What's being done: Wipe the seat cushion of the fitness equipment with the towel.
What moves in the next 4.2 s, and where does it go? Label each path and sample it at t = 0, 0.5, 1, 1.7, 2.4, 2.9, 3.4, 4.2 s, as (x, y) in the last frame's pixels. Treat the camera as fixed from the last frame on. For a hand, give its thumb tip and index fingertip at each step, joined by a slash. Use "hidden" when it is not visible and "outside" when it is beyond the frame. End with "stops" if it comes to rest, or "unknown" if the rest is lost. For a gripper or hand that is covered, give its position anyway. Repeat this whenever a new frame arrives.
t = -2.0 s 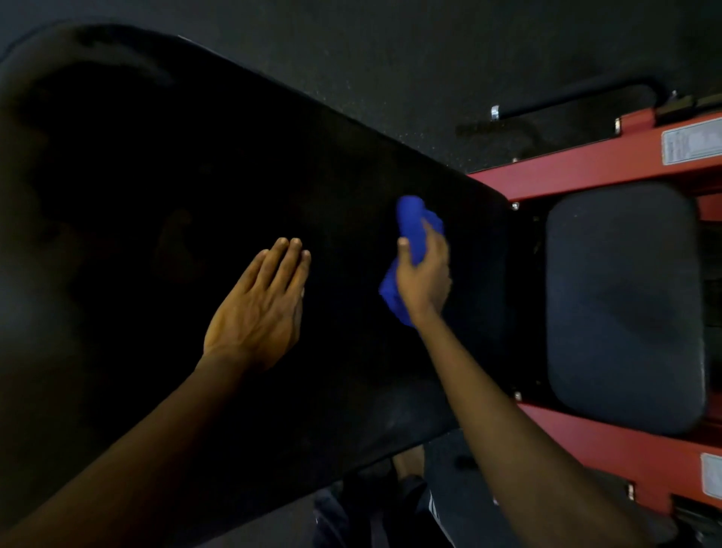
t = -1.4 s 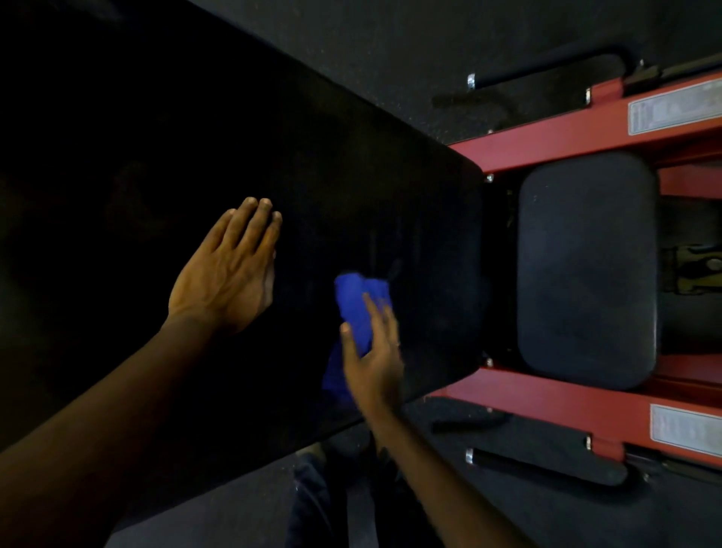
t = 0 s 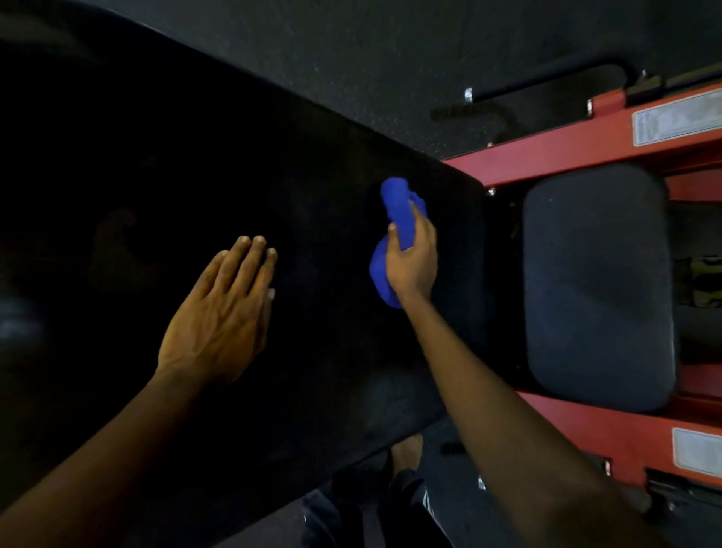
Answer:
blue towel: (397, 240) (425, 264) (387, 175) (318, 205) (241, 179) (196, 190) (292, 139) (255, 316)
left hand: (268, 294)/(259, 246) (332, 237)/(325, 190) (328, 242)/(321, 195) (200, 230)/(191, 175) (100, 183)/(101, 150) (84, 179)/(78, 162) (143, 203)/(114, 150) (148, 211)/(139, 155)
right hand: (393, 230)/(408, 207) (430, 238)/(445, 229) (378, 160)/(394, 136) (300, 183)/(316, 145) (221, 162)/(234, 115) (172, 157)/(187, 109) (275, 111)/(301, 94) (237, 297)/(263, 257)

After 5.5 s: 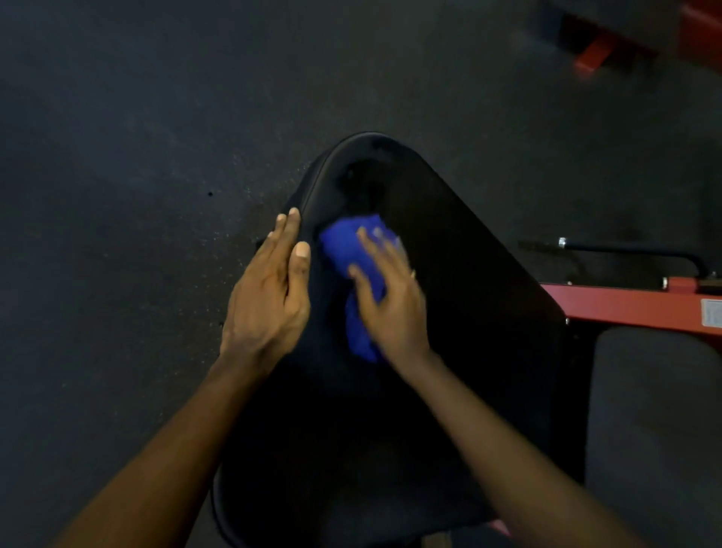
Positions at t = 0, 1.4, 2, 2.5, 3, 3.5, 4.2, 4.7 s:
blue towel: (362, 282) (349, 313) (341, 259) (386, 180) (397, 200) (355, 344) (367, 395) (351, 476)
left hand: (299, 245)/(292, 209) (277, 251)/(285, 213) (282, 254)/(297, 228) (287, 247)/(283, 209) (284, 244)/(287, 213) (281, 241)/(282, 216) (269, 340)/(243, 298) (273, 345)/(250, 299)
right hand: (361, 251)/(371, 219) (346, 289)/(364, 279) (316, 276)/(352, 207) (373, 150)/(410, 120) (366, 177)/(397, 157) (318, 346)/(339, 298) (355, 386)/(375, 342) (312, 490)/(331, 431)

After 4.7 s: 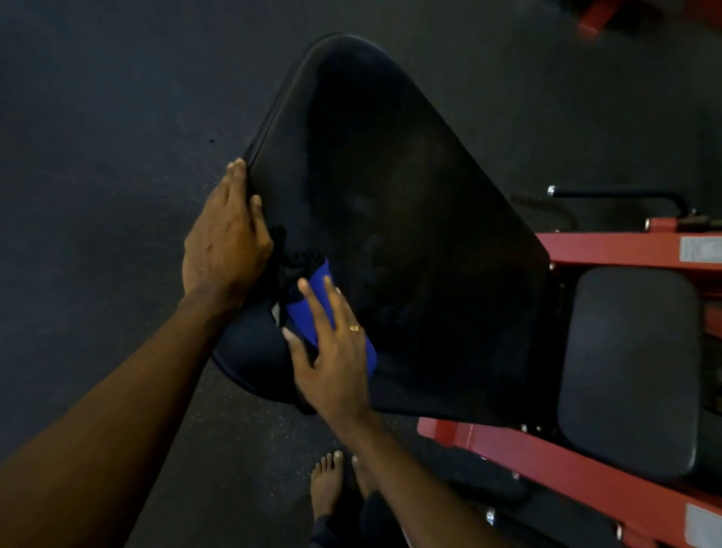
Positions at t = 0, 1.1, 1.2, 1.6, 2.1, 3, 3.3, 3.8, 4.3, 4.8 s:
blue towel: (322, 319) (400, 239) (374, 268) (462, 341) (459, 342) (504, 301) (492, 300) (479, 359) (485, 349) (501, 352)
left hand: (254, 197)/(234, 158) (252, 197)/(231, 156) (257, 196)/(235, 156) (340, 264)/(337, 228) (366, 276)/(352, 238) (439, 280)/(430, 248) (430, 277)/(430, 251) (441, 279)/(434, 250) (450, 285)/(436, 256) (457, 296)/(448, 278)
right hand: (288, 327)/(306, 280) (384, 226)/(415, 214) (352, 257)/(383, 231) (458, 324)/(476, 320) (461, 339)/(477, 314) (503, 289)/(520, 277) (492, 289)/(507, 270) (471, 363)/(482, 335) (478, 349)/(492, 322) (496, 349)/(509, 325)

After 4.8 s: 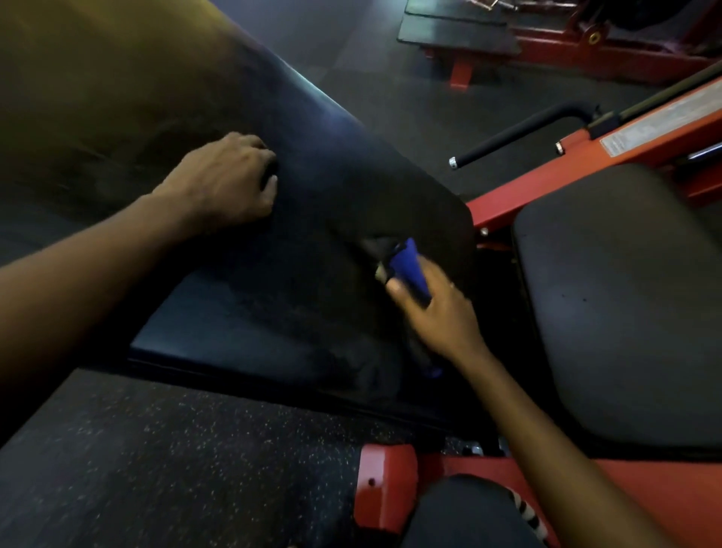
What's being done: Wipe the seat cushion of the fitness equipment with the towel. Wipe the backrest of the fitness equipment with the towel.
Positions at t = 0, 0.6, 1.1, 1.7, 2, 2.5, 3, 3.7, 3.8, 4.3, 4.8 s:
blue towel: (411, 294) (439, 217) (417, 198) (491, 300) (656, 379) (593, 269) (601, 312) (558, 284) (559, 242) (545, 235) (608, 186)
left hand: (278, 177)/(270, 169) (328, 211)/(313, 185) (337, 218)/(315, 187) (427, 249)/(414, 235) (463, 286)/(450, 268) (457, 280)/(443, 257) (472, 270)/(455, 245) (478, 266)/(464, 239) (477, 267)/(462, 240) (478, 264)/(465, 236) (478, 264)/(466, 235)
right hand: (393, 281)/(412, 254) (435, 199)/(452, 192) (404, 189)/(421, 176) (472, 293)/(473, 256) (599, 386)/(564, 348) (545, 286)/(539, 261) (562, 333)/(540, 304) (527, 302)/(511, 279) (527, 260)/(517, 236) (515, 255)/(504, 234) (563, 197)/(570, 177)

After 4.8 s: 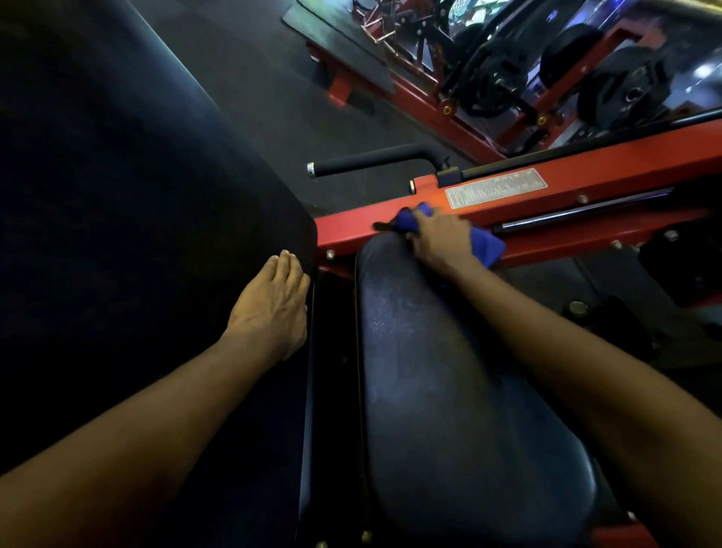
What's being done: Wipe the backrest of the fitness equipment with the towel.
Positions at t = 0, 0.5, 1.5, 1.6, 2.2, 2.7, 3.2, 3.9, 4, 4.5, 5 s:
blue towel: (447, 235) (474, 233) (517, 373) (529, 437) (505, 364) (456, 389) (431, 242) (383, 261) (388, 285) (461, 491) (501, 446)
left hand: (310, 297)/(302, 256) (311, 298)/(303, 259) (316, 334)/(310, 292) (321, 342)/(315, 293) (317, 336)/(314, 293) stops
right hand: (409, 235)/(418, 217) (444, 245)/(447, 220) (476, 402)/(459, 352) (488, 466)/(461, 403) (470, 376)/(456, 329) (420, 406)/(394, 362) (393, 252)/(398, 227) (347, 280)/(352, 255) (348, 299)/(352, 275) (429, 547)/(386, 487) (462, 484)/(430, 417)

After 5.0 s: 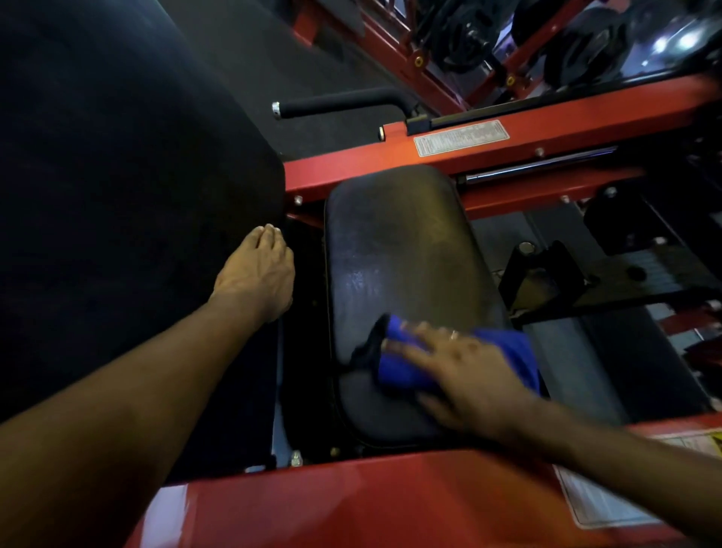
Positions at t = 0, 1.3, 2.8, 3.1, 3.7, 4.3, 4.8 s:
blue towel: (453, 362) (382, 201) (120, 340) (262, 217) (168, 139) outside outside
left hand: (287, 271)/(282, 232) (290, 271)/(286, 232) outside outside unknown
right hand: (419, 394)/(394, 341) (350, 214)/(346, 186) (46, 391)/(12, 261) (243, 192)/(266, 187) (103, 45)/(180, 78) unknown

